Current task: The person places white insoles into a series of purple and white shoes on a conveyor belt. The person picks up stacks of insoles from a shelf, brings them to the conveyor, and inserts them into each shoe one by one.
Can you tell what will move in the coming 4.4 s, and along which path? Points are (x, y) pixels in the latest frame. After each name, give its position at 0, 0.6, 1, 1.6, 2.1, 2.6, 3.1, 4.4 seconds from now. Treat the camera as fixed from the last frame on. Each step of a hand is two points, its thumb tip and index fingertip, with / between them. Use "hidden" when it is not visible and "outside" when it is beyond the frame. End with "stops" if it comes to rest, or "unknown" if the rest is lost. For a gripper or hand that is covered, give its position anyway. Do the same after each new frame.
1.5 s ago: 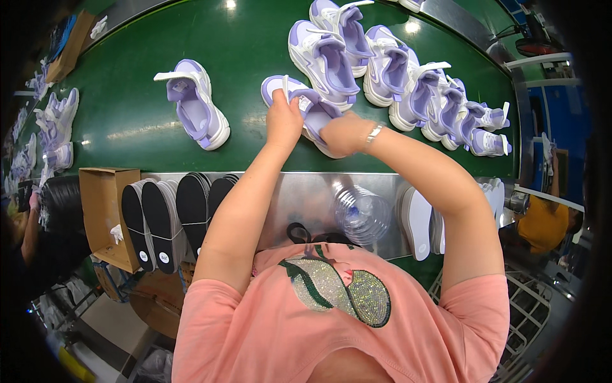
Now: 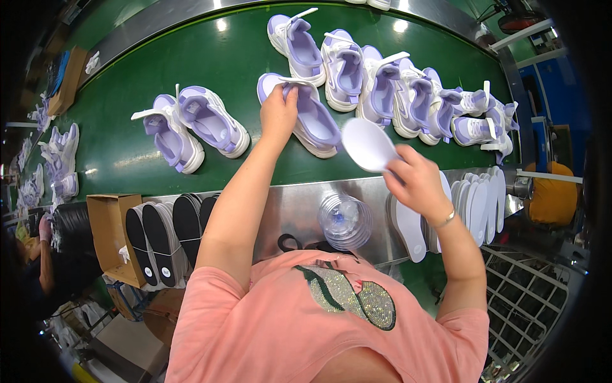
purple and white sneaker: (301, 115) (297, 123) (302, 127) (268, 96) (260, 85) (294, 91) (306, 94) hidden
purple and white sneaker: (296, 48) (296, 48) (296, 48) (293, 45) (293, 78) stops
purple and white sneaker: (380, 86) (380, 86) (380, 86) (380, 86) (369, 84) (389, 85) (385, 101) (385, 101)
purple and white sneaker: (411, 99) (411, 99) (411, 99) (411, 99) (411, 99) (424, 100) (405, 88) (405, 88)
white insole: (371, 146) (317, 125) (342, 135) (424, 212) (431, 220) (431, 220) (431, 220) hidden
left hand: (298, 93)/(289, 90) (293, 99)/(296, 105) (290, 96)/(289, 101) (312, 74)/(301, 49) (304, 120)/(292, 103) (329, 121)/(317, 104) (333, 121)/(322, 107) outside
right hand: (391, 177)/(393, 169) (328, 145)/(329, 136) (374, 169)/(380, 151) (418, 210)/(424, 198) (344, 105)/(345, 99) (397, 130)/(409, 105) (459, 221)/(474, 210) (249, 337)/(232, 324)

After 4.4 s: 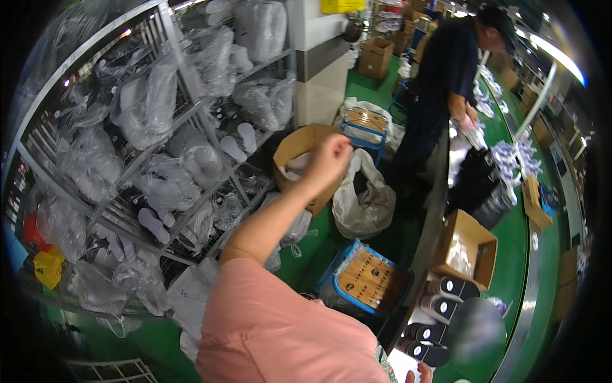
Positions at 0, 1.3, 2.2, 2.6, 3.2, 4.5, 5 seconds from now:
white insole: hidden hidden (199, 1) (297, 69) (465, 364) outside (486, 377)
white insole: hidden hidden (241, 38) (321, 128) outside hidden hidden
left hand: (349, 152)/(347, 146) (188, 17)/(188, 16) outside (279, 36)/(285, 26) (491, 361)/(514, 342) (452, 380)/(457, 364) (484, 363)/(480, 360)
right hand: (407, 372)/(418, 362) (285, 122)/(285, 116) (251, 33)/(253, 32) (352, 121)/(349, 131) outside outside outside

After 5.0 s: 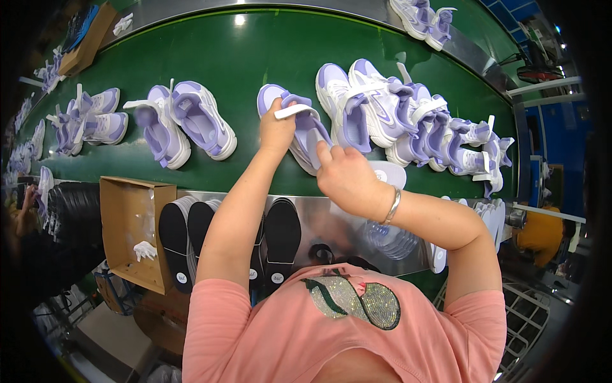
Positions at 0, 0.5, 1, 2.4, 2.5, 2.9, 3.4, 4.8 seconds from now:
purple and white sneaker: (296, 129) (296, 132) (295, 130) (267, 131) stops
purple and white sneaker: (342, 105) (342, 105) (342, 105) (342, 105) (340, 118) (331, 127) (330, 133) (327, 144)
white insole: (318, 146) (316, 148) hidden hidden hidden (272, 138) stops
white insole: hidden hidden hidden (453, 222) (452, 220) (452, 225) (472, 214) (337, 142)
left hand: (295, 103)/(291, 107) (296, 120)/(287, 111) (295, 133)/(293, 109) (336, 107)/(327, 68) (347, 108)/(341, 81) (345, 119)/(334, 104) (328, 107)/(324, 112) (331, 125)/(323, 124)
right hand: (335, 176)/(335, 168) (334, 168)/(337, 159) (304, 149)/(306, 151) (449, 236)/(457, 230) (445, 241)/(455, 235) (448, 242)/(456, 237) (470, 227)/(468, 231) (346, 165)/(346, 165)

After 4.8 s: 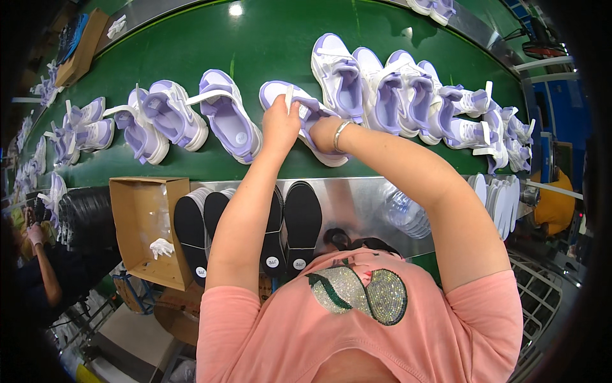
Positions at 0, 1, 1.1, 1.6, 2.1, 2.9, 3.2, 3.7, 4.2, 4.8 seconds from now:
purple and white sneaker: (304, 123) (270, 106) (279, 108) (268, 100) stops
purple and white sneaker: (338, 77) (338, 77) (338, 77) (339, 103) (336, 115) (329, 118) (332, 121) (327, 119) (327, 118) (319, 115)
white insole: hidden (476, 213) (476, 213) (462, 209) (457, 173) (350, 125) (360, 134) hidden hidden hidden
left hand: (296, 103)/(290, 102) (267, 76)/(266, 59) (316, 87)/(314, 66) (353, 131)/(346, 123) (344, 94)/(335, 92) (338, 101)/(329, 104) (339, 109)/(329, 98) (335, 125)/(333, 102) (331, 123)/(329, 103) (307, 94)/(295, 74)
right hand: (322, 142)/(323, 142) (395, 170)/(395, 151) (441, 181)/(444, 168) (456, 225)/(465, 216) (462, 204)/(465, 199) (352, 142)/(352, 137) (375, 155)/(373, 148) (339, 140)/(340, 140) (349, 151)/(346, 150) (414, 166)/(415, 149)

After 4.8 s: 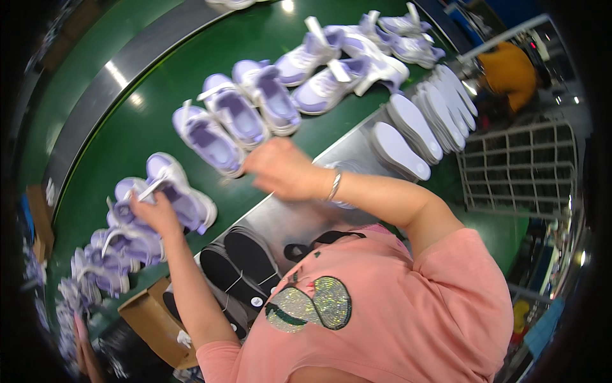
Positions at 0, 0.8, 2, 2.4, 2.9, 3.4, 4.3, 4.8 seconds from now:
purple and white sneaker: (208, 141) (225, 162) (222, 165) (223, 165) (218, 164) (221, 168) stops
purple and white sneaker: (235, 112) (235, 112) (235, 112) (235, 112) (235, 112) (226, 111) (218, 113) (219, 117)
purple and white sneaker: (268, 96) (268, 96) (268, 96) (268, 96) (268, 96) (264, 97) (257, 103) (258, 103)
purple and white sneaker: (376, 61) (376, 61) (376, 61) (376, 61) (376, 61) (364, 58) (371, 71) (385, 38)
purple and white sneaker: hidden hidden hidden hidden hidden (365, 33) (363, 30) (393, 16)
white insole: (413, 126) (393, 121) (227, 164) hidden hidden hidden hidden hidden
left hand: (157, 190)/(139, 184) (208, 147)/(200, 148) (209, 158)/(207, 163) (208, 156)/(205, 161) (202, 159)/(197, 160) (263, 122)/(232, 125) (247, 131)/(221, 138) (249, 132)/(226, 141)
right hand: (266, 180)/(254, 166) (394, 122)/(395, 124) (244, 172)/(246, 171) (247, 172)/(247, 171) (264, 189)/(262, 185) (386, 75)/(380, 58) (389, 63)/(390, 59) (397, 29)/(402, 27)

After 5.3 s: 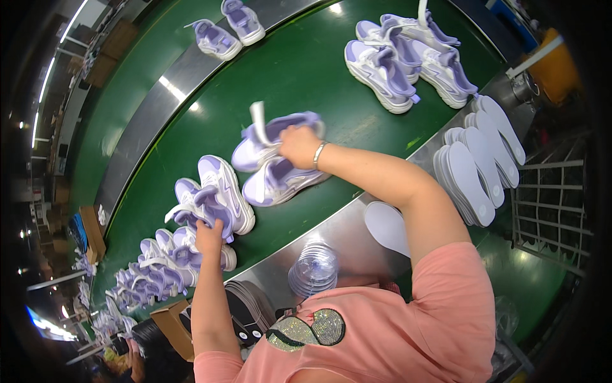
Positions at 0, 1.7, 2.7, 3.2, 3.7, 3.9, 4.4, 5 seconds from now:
purple and white sneaker: (196, 206) (261, 198) (266, 201) (270, 197) (270, 200) (271, 202) (273, 204) (252, 212)
purple and white sneaker: (228, 194) (291, 151) stops
purple and white sneaker: (273, 142) (361, 93) stops
purple and white sneaker: (282, 182) (340, 114) stops
white insole: hidden (278, 190) (282, 196) (289, 188) (290, 197) (286, 199) (297, 205) (266, 212)
left hand: (220, 220)/(205, 222) (258, 175)/(256, 176) (251, 177)/(256, 180) (250, 178)/(256, 181) (255, 179)/(261, 183) (254, 179)/(261, 181) (250, 177)/(263, 178) (231, 197)/(227, 193)
right hand: (297, 152)/(297, 147) (297, 201)/(298, 198) (294, 203)/(297, 202) (297, 201)/(296, 195) (318, 218)/(317, 212) (309, 213)/(302, 207) (269, 190)/(261, 185) (314, 232)/(312, 228)

